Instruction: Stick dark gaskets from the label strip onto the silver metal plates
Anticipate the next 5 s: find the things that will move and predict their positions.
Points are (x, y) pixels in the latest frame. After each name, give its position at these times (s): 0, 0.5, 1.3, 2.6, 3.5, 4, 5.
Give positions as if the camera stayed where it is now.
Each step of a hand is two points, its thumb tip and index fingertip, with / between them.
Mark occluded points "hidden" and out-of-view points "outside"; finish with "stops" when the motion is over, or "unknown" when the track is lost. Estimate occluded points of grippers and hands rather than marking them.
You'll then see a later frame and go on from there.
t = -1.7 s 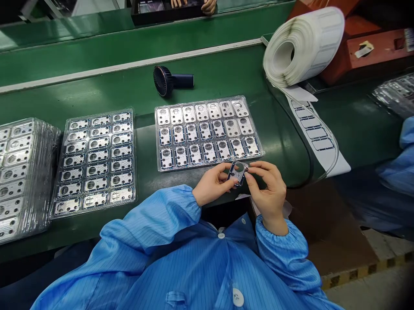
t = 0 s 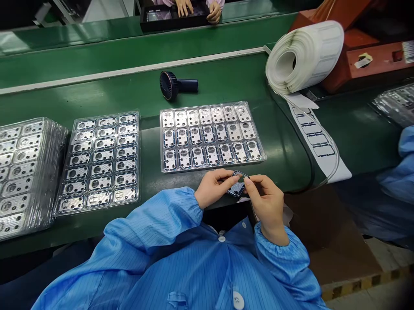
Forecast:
silver metal plate with gasket: (237, 187) (236, 187) (238, 182) (234, 128) stops
dark gasket: hidden hidden hidden hidden (323, 216) (340, 210) (375, 256)
white label strip of gaskets: (320, 144) (320, 144) (320, 144) (320, 144) (330, 192) (336, 191) (329, 195)
left hand: (241, 178)/(242, 178) (240, 178)/(243, 182) (245, 168)/(242, 171) (284, 224)/(281, 222) (307, 214)/(313, 197) (322, 204)/(320, 202) (314, 204)/(315, 198)
right hand: (245, 180)/(244, 183) (246, 179)/(244, 183) (258, 185)/(250, 187) (299, 174)/(295, 174) (339, 224)/(336, 216) (365, 223)/(362, 209) (396, 267)/(366, 260)

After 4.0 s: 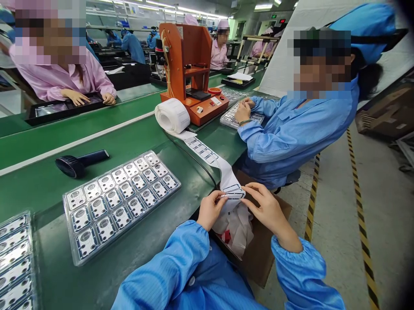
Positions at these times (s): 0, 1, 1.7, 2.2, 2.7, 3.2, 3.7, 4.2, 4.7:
silver metal plate: (160, 170) (160, 170) (160, 170) (160, 170) (160, 170) (160, 166) (170, 219) (167, 212) (167, 211)
dark gasket: (234, 195) (250, 216) (205, 207) (205, 209) (203, 209) (200, 211) (184, 210) (174, 213) (171, 214)
white label strip of gaskets: (230, 183) (231, 188) (202, 161) stops
left hand: (227, 198)/(227, 196) (226, 200)/(226, 194) (165, 200)/(164, 192) (159, 169)/(153, 166) (164, 173)/(157, 167) (161, 170)/(161, 163) (169, 216)/(172, 215) (162, 213)/(168, 211) (162, 213)/(166, 210)
right hand: (243, 197)/(239, 189) (256, 216)/(251, 222) (209, 209)/(208, 209) (210, 213)/(209, 212) (206, 212)/(207, 212) (203, 214)/(205, 213) (184, 216)/(188, 215) (173, 218)/(178, 216) (171, 220)/(174, 219)

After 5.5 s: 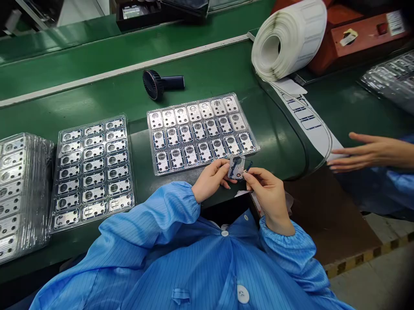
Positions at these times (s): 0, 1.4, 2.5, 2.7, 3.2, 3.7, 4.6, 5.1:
left hand: (231, 165)/(233, 167) (239, 174)/(233, 167) (239, 174)/(233, 167) (239, 173)/(231, 167) (240, 172)/(231, 168) (239, 174)/(231, 168) (237, 174)/(231, 169) (243, 181)/(233, 168)

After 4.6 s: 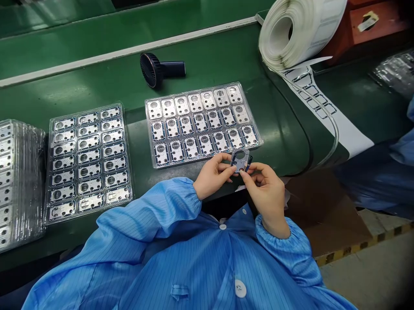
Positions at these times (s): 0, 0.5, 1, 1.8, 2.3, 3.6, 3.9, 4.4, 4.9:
left hand: (238, 168)/(233, 162) (245, 176)/(235, 162) (244, 172)/(234, 164) (244, 173)/(234, 164) (243, 169)/(233, 161) stops
right hand: (242, 172)/(246, 170) (244, 172)/(246, 171) (251, 175)/(242, 171) (251, 173)/(244, 167) (255, 173)/(243, 161) (252, 162)/(251, 157) (249, 164)/(250, 165) (250, 162)/(251, 163) (251, 161)/(252, 163)

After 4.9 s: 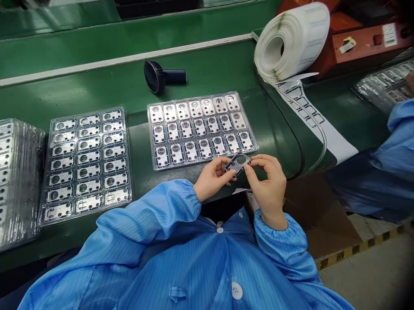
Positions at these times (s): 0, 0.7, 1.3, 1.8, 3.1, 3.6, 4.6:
silver metal plate: (238, 164) (237, 167) (238, 169) (238, 172) (236, 164) (236, 169) (238, 174)
dark gasket: (238, 164) (237, 165) (238, 168) (238, 172) (236, 164) (236, 169) (238, 174)
left hand: (242, 173)/(233, 165) (241, 175)/(235, 166) (241, 176)/(236, 169) (238, 177)/(238, 170) (241, 170)/(233, 166) (235, 164)/(236, 164) (239, 177)/(239, 170)
right hand: (248, 165)/(249, 166) (244, 161)/(243, 150) (246, 165)/(244, 165) (247, 162)/(245, 163) (238, 167)/(238, 166) (241, 169)/(243, 162) (244, 163)/(240, 164)

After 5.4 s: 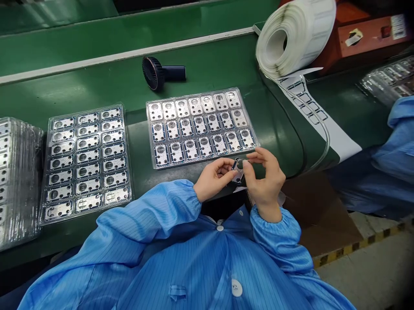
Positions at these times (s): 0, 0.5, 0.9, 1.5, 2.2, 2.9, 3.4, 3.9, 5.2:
silver metal plate: (238, 171) (239, 168) (233, 178) (234, 184) (234, 111) stops
dark gasket: (238, 171) (239, 168) (233, 178) (234, 184) (234, 111) stops
white label strip of gaskets: (327, 127) (327, 127) (327, 127) (327, 127) (327, 127) (327, 127) (330, 159) (376, 177) (405, 173)
dark gasket: hidden hidden hidden hidden hidden hidden (299, 170) (333, 186) (352, 199)
left hand: (242, 173)/(238, 167) (243, 171)/(235, 165) (239, 164)/(234, 169) (242, 169)/(234, 175) (237, 99)/(235, 103) (262, 146)/(261, 133) (283, 210)/(280, 207) (321, 188)/(325, 172) (344, 183)/(332, 174)
right hand: (246, 162)/(252, 149) (245, 164)/(243, 163) (240, 170)/(239, 174) (239, 169)/(238, 178) (294, 185)/(279, 185) (332, 162)/(322, 163) (304, 171)/(299, 174) (341, 197)/(352, 184) (379, 221)/(352, 211)

